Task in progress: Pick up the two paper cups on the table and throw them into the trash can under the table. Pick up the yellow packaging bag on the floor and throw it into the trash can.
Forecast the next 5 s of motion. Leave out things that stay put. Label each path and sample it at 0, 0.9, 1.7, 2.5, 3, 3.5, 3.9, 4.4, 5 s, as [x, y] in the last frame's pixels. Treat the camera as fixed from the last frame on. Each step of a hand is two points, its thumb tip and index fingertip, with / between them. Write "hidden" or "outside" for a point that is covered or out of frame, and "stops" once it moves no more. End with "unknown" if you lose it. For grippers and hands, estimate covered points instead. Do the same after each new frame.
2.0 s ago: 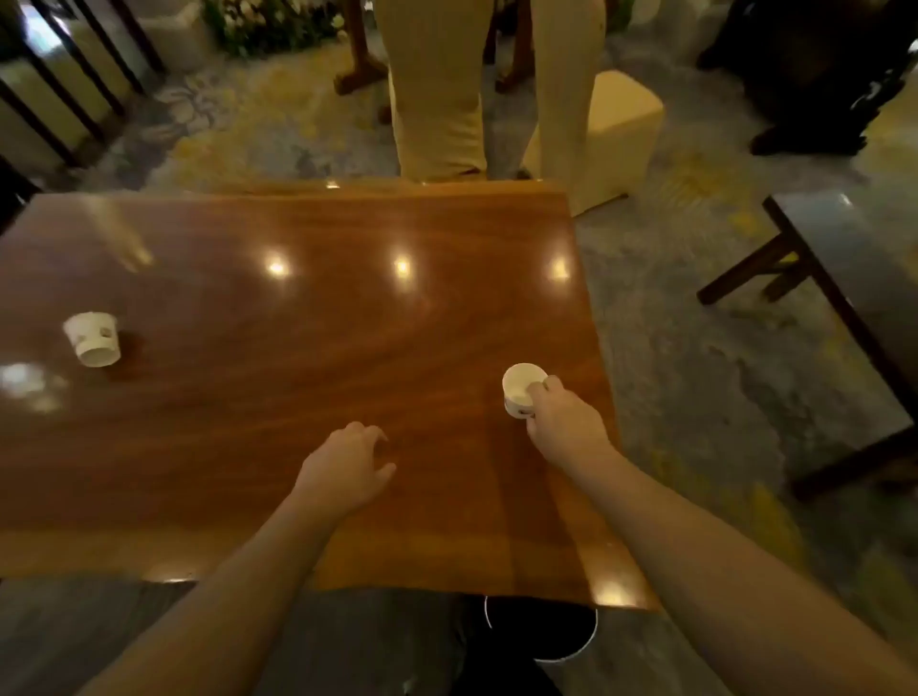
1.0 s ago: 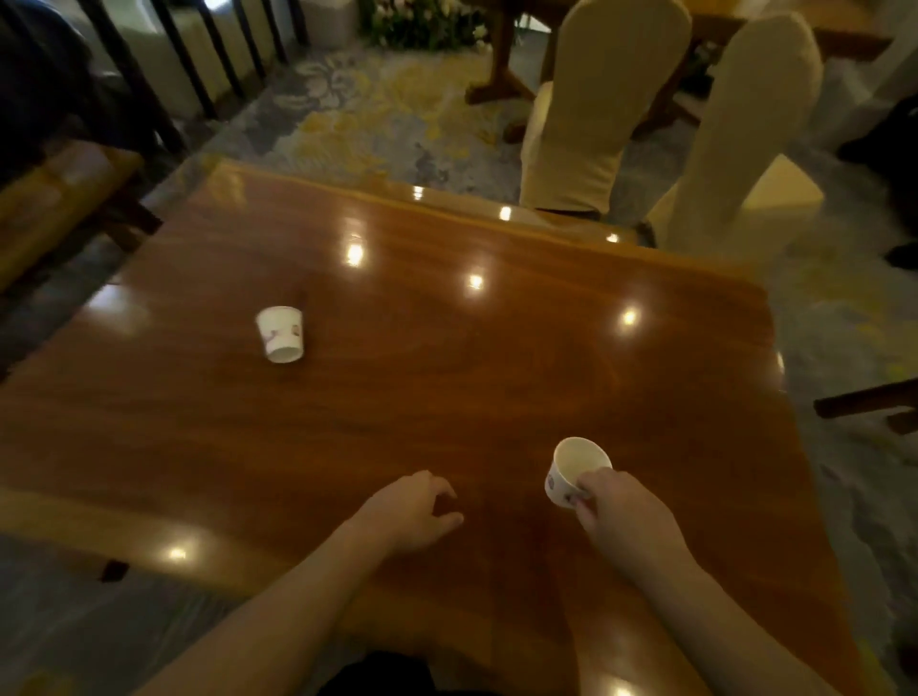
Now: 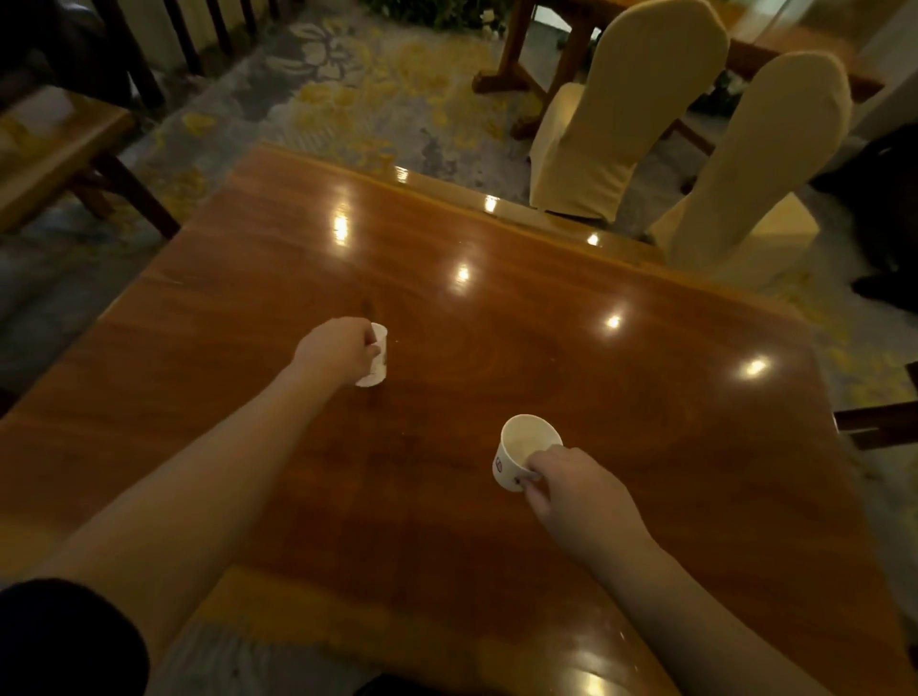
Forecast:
white paper cup: [525, 451] [572, 540] outside outside outside outside stops
white paper cup: [373, 354] [470, 680] outside outside outside outside stops
left hand: [374, 346]/[371, 343] outside outside outside outside outside outside outside outside
right hand: [523, 475]/[523, 471] outside/[710, 691] outside outside outside outside outside outside [712, 654]/[707, 621]

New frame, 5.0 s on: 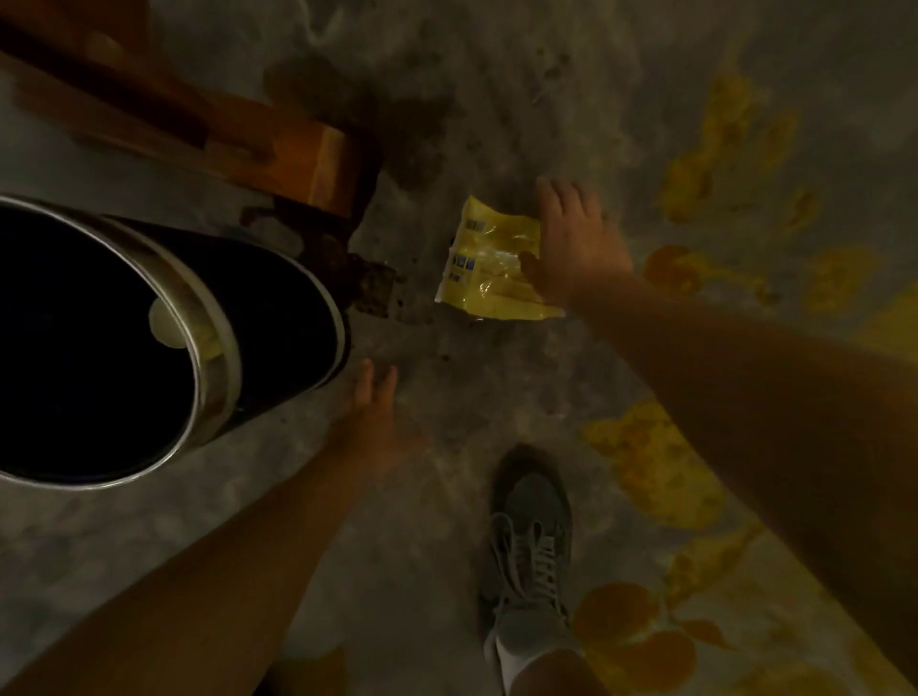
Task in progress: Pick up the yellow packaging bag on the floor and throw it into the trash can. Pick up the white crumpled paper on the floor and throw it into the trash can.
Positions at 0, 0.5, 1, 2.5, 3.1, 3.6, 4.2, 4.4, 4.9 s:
yellow packaging bag: [499, 264] [504, 327] [270, 581] hidden hidden hidden hidden hidden hidden
left hand: [431, 435]/[390, 366] [414, 401]/[388, 388] outside unknown
right hand: [527, 255]/[547, 183] [556, 308]/[540, 301] [357, 678]/[381, 695] unknown

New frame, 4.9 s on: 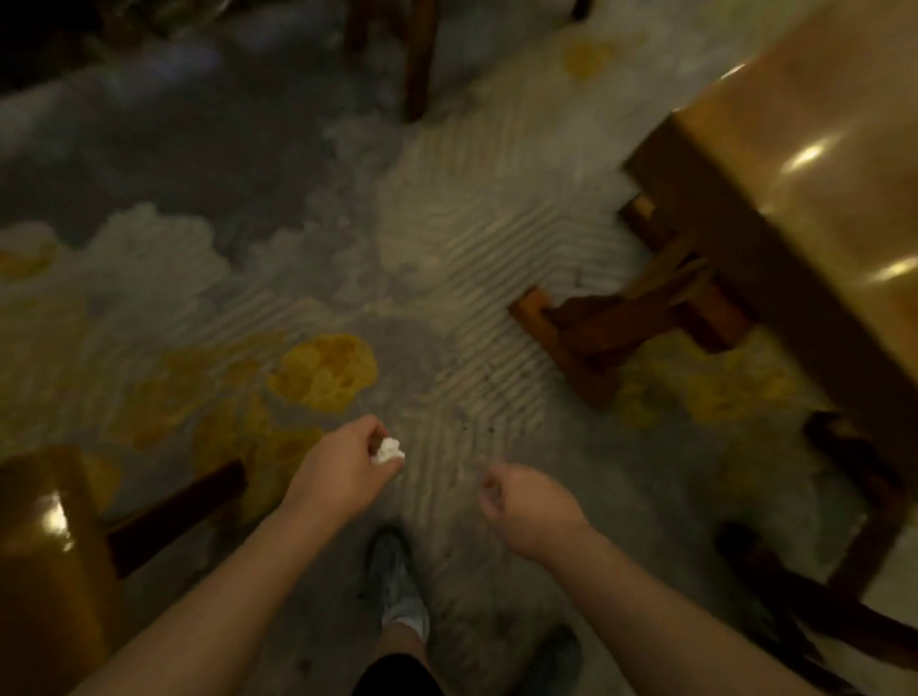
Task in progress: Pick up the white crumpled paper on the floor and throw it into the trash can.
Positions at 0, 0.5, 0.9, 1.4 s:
white crumpled paper: [389, 452] outside outside outside
left hand: [405, 456]/[388, 447] outside outside outside
right hand: [480, 493]/[487, 494] outside outside outside

